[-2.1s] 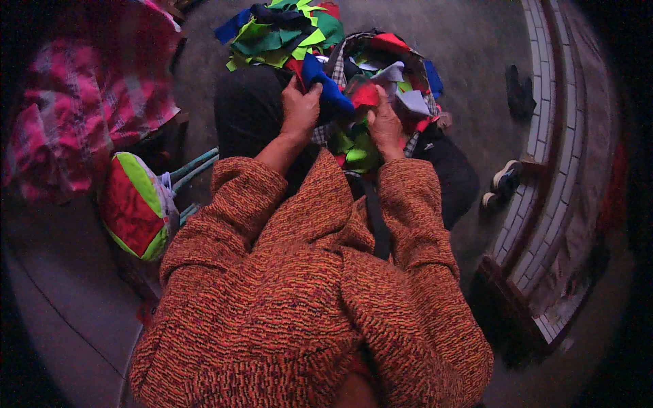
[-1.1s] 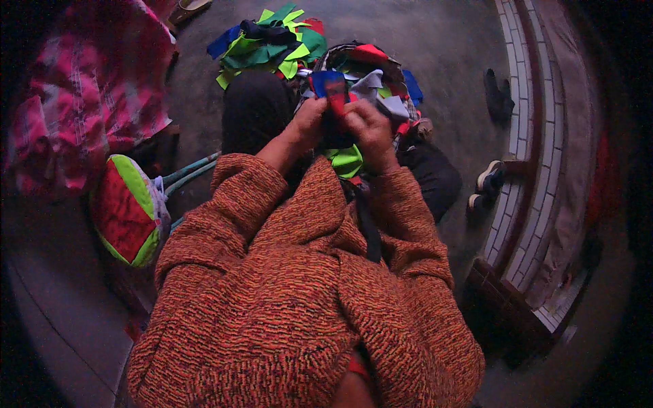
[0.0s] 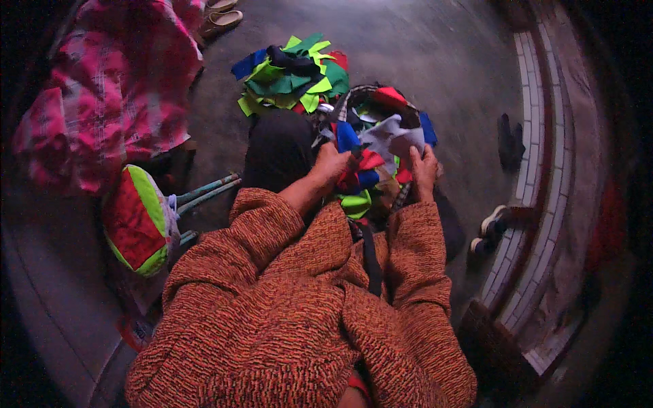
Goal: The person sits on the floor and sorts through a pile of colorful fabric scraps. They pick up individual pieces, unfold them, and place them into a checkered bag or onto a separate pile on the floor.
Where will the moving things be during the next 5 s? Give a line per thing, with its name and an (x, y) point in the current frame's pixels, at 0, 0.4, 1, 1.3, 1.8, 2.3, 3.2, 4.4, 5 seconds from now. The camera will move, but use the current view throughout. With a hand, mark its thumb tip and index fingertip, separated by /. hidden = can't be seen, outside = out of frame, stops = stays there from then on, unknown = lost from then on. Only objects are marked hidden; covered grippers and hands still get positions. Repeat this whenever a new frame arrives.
bunch of blue fabric scraps: (347, 140) (354, 134) (327, 108) (276, 20) (274, 46) (272, 70) stops
small red fabric scrap: (369, 160) (375, 157) (347, 155) (317, 26) (298, 46) (282, 65) stops
small gray fabric scrap: (407, 143) (353, 164) (345, 135) (316, 55) (293, 72) (274, 87) stops
large gray fabric scrap: (381, 136) (381, 136) (381, 136) (381, 136) (381, 136) (381, 136) (405, 140) (428, 131) (422, 142)
left hand: (350, 152)/(350, 149) (359, 143)/(361, 150) (340, 129)/(339, 123) (303, 33)/(295, 31) (291, 65)/(289, 59) (348, 112)/(351, 110) (358, 115)/(360, 113) (375, 140)/(379, 137) (382, 123)/(389, 131)
right hand: (411, 149)/(416, 146) (352, 185)/(356, 169) (401, 175)/(399, 167) (402, 174)/(398, 168) (397, 175)/(393, 172) (384, 162)/(392, 155) (408, 151)/(413, 151) (443, 146)/(430, 136) (427, 148)/(427, 161)

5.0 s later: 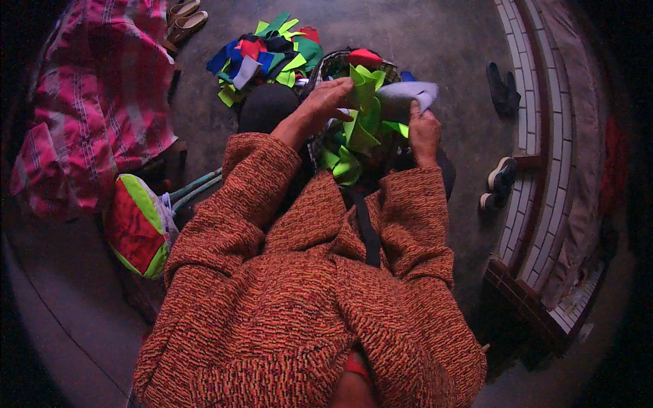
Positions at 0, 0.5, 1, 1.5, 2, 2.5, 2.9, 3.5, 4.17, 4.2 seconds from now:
large gray fabric scrap: (407, 98) (431, 89) (355, 99) (307, 62) (262, 39) (269, 58) stops
neon green fabric scrap: (364, 102) (362, 101) (384, 114) (372, 116) (369, 113) (368, 117) (370, 113) (318, 83) (313, 78) (311, 78)
left hand: (353, 80)/(364, 89) (351, 83)/(360, 74) (359, 88)/(363, 85) (285, 35)/(292, 32) (219, 38)/(213, 38) (333, 101)/(334, 100) (351, 111)/(351, 117) (307, 74)/(308, 74) (301, 70)/(304, 71) (301, 70)/(304, 71)
right hand: (412, 102)/(415, 116) (427, 105)/(432, 106) (338, 126)/(341, 103) (417, 103)/(420, 95) (356, 121)/(364, 109) (349, 130)/(351, 126) (336, 131)/(336, 126) (381, 134)/(379, 118) (369, 116)/(370, 104) (367, 119)/(368, 108)

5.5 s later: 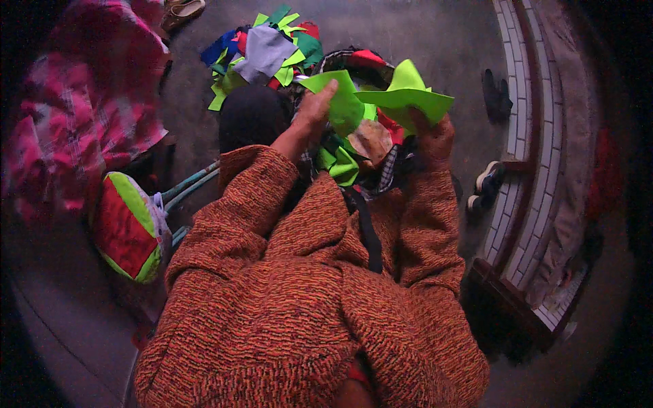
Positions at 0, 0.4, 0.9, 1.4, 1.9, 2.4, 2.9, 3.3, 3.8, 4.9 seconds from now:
neon green fabric scrap: (340, 99) (335, 123) (253, 43) (257, 60) stops
neon green fabric scrap: (406, 96) (352, 88) (259, 28) (270, 53) stops
peach floral fabric scrap: (371, 141) (371, 141) (371, 141) (371, 141) (363, 142) (365, 136) (382, 130) (397, 133) (403, 130) (364, 95)
left hand: (334, 82)/(344, 86) (351, 107)/(355, 100) (248, 22)/(251, 22) (290, 47)/(288, 38) (334, 55)/(335, 57) (327, 49)/(330, 51) (316, 77)/(300, 68) (310, 109)/(299, 103) (348, 96)/(343, 95) (354, 82)/(358, 80)
right hand: (408, 112)/(414, 102) (346, 143)/(342, 133) (426, 145)/(431, 138) (386, 139)/(394, 128) (353, 155)/(354, 130) (373, 131)/(375, 125) (412, 127)/(416, 125) (427, 123)/(427, 121) (434, 115)/(424, 94) (450, 124)/(435, 109)

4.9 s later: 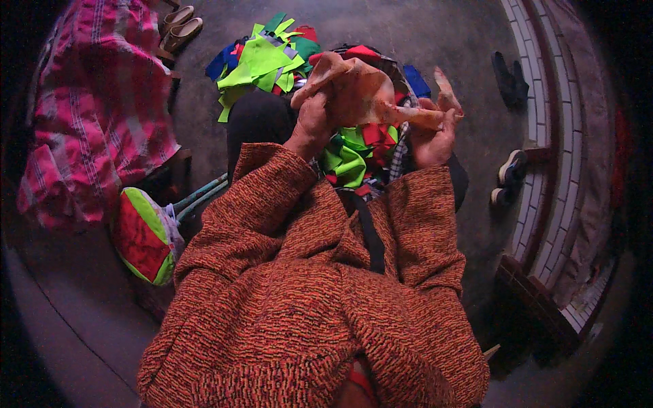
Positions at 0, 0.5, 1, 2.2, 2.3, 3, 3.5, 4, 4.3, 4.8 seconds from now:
peach floral fabric scrap: (357, 92) (355, 92) (294, 53) (258, 68) stops
large red fabric scrap: hidden hidden (312, 20) (284, 51) stops
gray fabric scrap with seam: hidden hidden hidden (377, 121) (382, 123) (330, 80) (323, 42) (321, 34) (321, 38) (315, 32)
neon green fabric scrap: hidden hidden (369, 91) (369, 91) (369, 91) (369, 91) (369, 91) (365, 95) (370, 96) (366, 109)
left hand: (338, 80)/(342, 77) (366, 112)/(369, 92) (279, 40)/(283, 27) (343, 109)/(339, 96) (343, 109)/(337, 96) (340, 79)/(336, 80) (324, 45)/(319, 38) (323, 37)/(321, 31) (322, 40)/(318, 33) (319, 31)/(315, 21)
right hand: (454, 112)/(436, 97) (386, 119)/(395, 97) (429, 102)/(427, 98) (378, 122)/(382, 115) (386, 122)/(390, 115) (359, 122)/(366, 102) (371, 126)/(367, 93) (366, 116)/(361, 100) (358, 107)/(353, 102) (390, 121)/(383, 115)

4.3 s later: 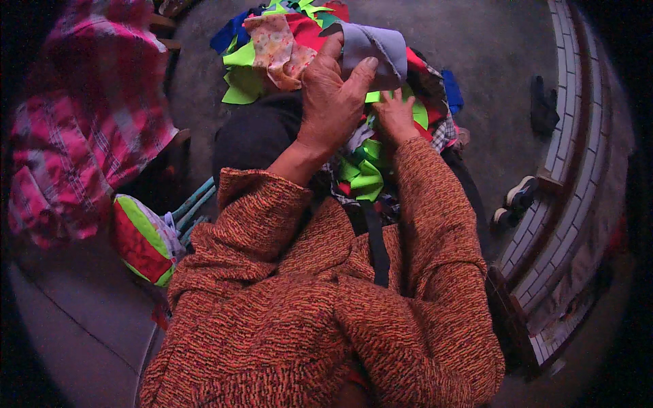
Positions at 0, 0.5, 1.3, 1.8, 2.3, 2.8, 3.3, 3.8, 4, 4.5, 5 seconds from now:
gray fabric scrap with seam: (373, 56) (369, 49) (342, 94) (378, 142) (393, 131) (334, 71) (346, 71) (362, 83) hidden hidden hidden
neon green fabric scrap: (398, 102) (395, 123) (437, 121) (430, 118) (368, 128) (303, 82) (307, 79) (336, 76) (362, 96) (387, 117) (337, 90)
large neon green fabric scrap: hidden hidden (384, 148) (404, 161) (395, 141) (388, 127) (392, 125) (420, 136) (423, 133) (403, 137) (426, 126)
left hand: (375, 60)/(370, 48) (375, 51)/(371, 32) (336, 93)/(338, 76) (375, 138)/(386, 124) (386, 135)/(390, 123) (317, 78)/(303, 66) (327, 79)/(314, 68) (349, 88)/(346, 79) (367, 111)/(368, 101) (399, 141)/(399, 123) (335, 84)/(336, 80)
right hand: (382, 109)/(377, 103) (416, 139)/(411, 131) (470, 139)/(459, 126) (472, 143)/(455, 129) (379, 157)/(370, 136) (418, 116)/(429, 107) (407, 120)/(414, 118) (450, 131)/(457, 118) (448, 136)/(451, 119) (408, 140)/(404, 122) (458, 129)/(453, 116)

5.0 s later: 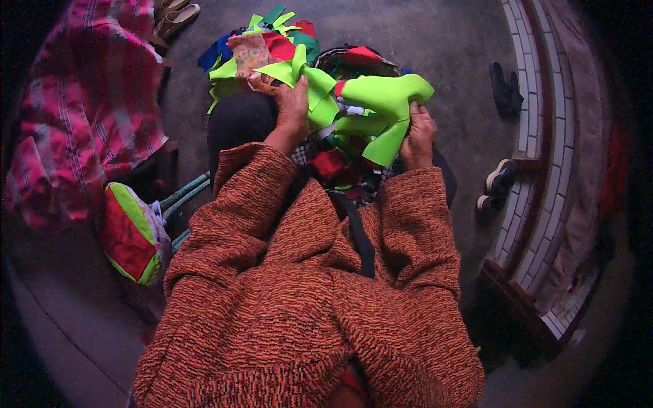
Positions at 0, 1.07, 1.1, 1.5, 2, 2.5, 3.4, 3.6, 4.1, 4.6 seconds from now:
neon green fabric scrap: (307, 87) (322, 89) (326, 90) (355, 107) (339, 84) (224, 30) (239, 65) stops
large neon green fabric scrap: (387, 105) (397, 106) (399, 106) (366, 89) (355, 90) (238, 36) (245, 58) stops
bunch of red, gray and green scraps: hidden hidden hidden hidden hidden (359, 102) (359, 102) (359, 102) (366, 116) (373, 104)
left hand: (305, 77)/(306, 76) (326, 89)/(325, 88) (329, 91)/(328, 90) (348, 86)/(362, 90) (331, 72)/(337, 68) (210, 20)/(218, 17) (346, 121)/(342, 105) (353, 123)/(351, 109) (347, 105)/(342, 93) (334, 86)/(329, 72)
right hand: (414, 100)/(409, 91) (421, 95)/(422, 83) (421, 95)/(422, 83) (388, 98)/(384, 77) (425, 93)/(415, 84) (429, 99)/(423, 93) (369, 120)/(372, 89) (373, 126)/(373, 95) (379, 131)/(376, 121) (411, 130)/(409, 114)

